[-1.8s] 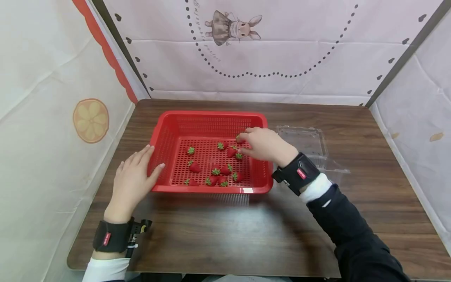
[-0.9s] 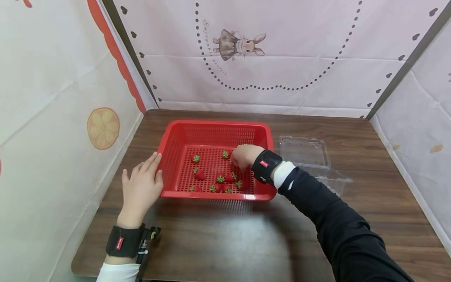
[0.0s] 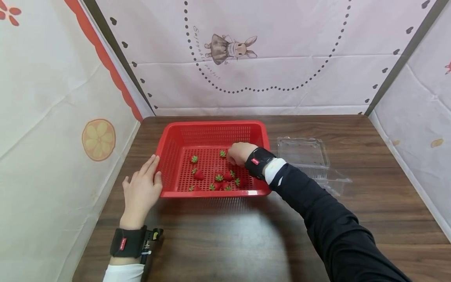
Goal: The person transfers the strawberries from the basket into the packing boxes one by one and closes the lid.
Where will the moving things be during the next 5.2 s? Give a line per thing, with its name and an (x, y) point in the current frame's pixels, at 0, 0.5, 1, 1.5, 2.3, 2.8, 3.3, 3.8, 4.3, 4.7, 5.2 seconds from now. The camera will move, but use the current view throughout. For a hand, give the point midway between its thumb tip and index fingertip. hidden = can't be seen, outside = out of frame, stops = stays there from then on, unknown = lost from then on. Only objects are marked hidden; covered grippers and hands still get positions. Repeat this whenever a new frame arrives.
red strawberry: hidden hidden (244, 139) (301, 115) (366, 141) (368, 150) (347, 174) (343, 175) (339, 174) stops
clear plastic clamshell box: (309, 164) (309, 164) (309, 164) (309, 164) (317, 166) (319, 164) (323, 167) (323, 168) (322, 168) (323, 168) (320, 165)
left hand: (151, 164) (153, 163) (161, 157) (209, 151) (288, 168) (294, 183) (293, 189) (292, 191) (291, 192) (290, 191) (294, 189)
right hand: (228, 164) (229, 163) (231, 140) (285, 120) (346, 142) (347, 152) (326, 174) (325, 175) (322, 172) (321, 172) (321, 169)

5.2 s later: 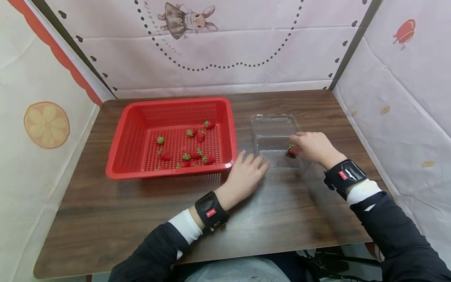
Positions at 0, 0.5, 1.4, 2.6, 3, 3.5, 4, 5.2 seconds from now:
red strawberry: (186, 156) (186, 156) (186, 156) (186, 156) (186, 156) hidden hidden (184, 142)
left hand: (255, 167) (243, 165) (107, 161) (95, 170) (97, 170) (95, 169) stops
right hand: (282, 146) (275, 135) (229, 111) (179, 143) (169, 149) (166, 166) (170, 168) (171, 147)

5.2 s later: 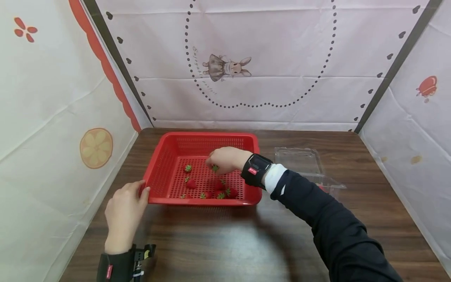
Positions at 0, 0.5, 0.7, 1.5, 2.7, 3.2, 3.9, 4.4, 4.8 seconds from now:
red strawberry: (216, 168) (246, 144) (266, 137) (321, 156) (322, 177) (318, 188) (311, 190) (313, 190) (319, 190)
clear plastic clamshell box: (304, 172) (304, 172) (304, 172) (304, 172) (311, 174) (312, 178) stops
left hand: (138, 185) (179, 168) (200, 164) (272, 176) (291, 195) (289, 202) stops
right hand: (205, 171) (234, 150) (251, 142) (304, 156) (305, 180) (304, 187) (299, 190) (299, 185) (297, 180)

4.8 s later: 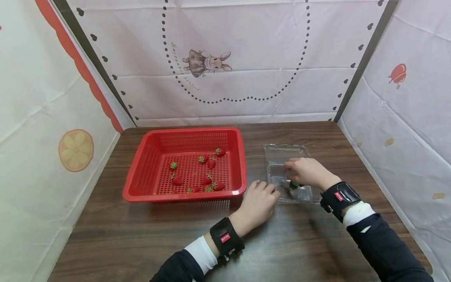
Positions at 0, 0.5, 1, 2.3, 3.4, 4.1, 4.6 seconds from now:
red strawberry: (207, 180) (207, 180) (207, 180) (207, 180) (201, 181) (201, 179) (202, 166)
left hand: (265, 196) (250, 184) (182, 162) (119, 188) (119, 187) (119, 185) (114, 173)
right hand: (276, 174) (264, 165) (239, 154) (193, 170) (197, 182) (195, 179) (194, 169)

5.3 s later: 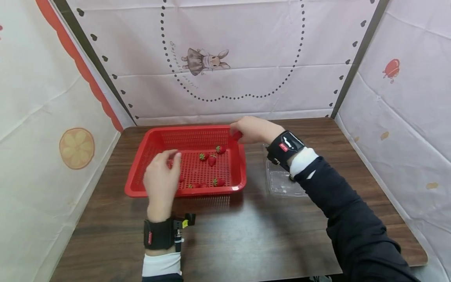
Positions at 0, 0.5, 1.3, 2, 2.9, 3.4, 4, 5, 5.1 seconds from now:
red strawberry: (237, 136) (269, 136) (289, 156) (286, 169) (281, 178) stops
left hand: (170, 152) (232, 162) (266, 192) (266, 192) (265, 201) (265, 201) (265, 199) (252, 187) (245, 184)
right hand: (227, 139) (259, 140) (278, 158) (274, 173) (271, 180) (272, 178) (268, 171) (248, 155) (243, 153)

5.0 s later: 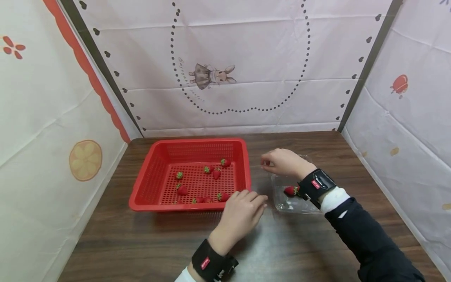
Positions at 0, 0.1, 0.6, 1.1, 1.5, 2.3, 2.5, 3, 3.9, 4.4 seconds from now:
red strawberry: (223, 197) (223, 197) (223, 197) (223, 197) (223, 197) (222, 197) (223, 196) (222, 196) (228, 174) (254, 159)
left hand: (257, 200) (251, 197) (208, 195) (205, 207) (204, 206) (204, 205) (205, 205) (205, 205) (233, 210) (260, 209)
right hand: (253, 167) (249, 166) (223, 170) (211, 181) (213, 188) (214, 192) (214, 193) (214, 196) (218, 175) (244, 161)

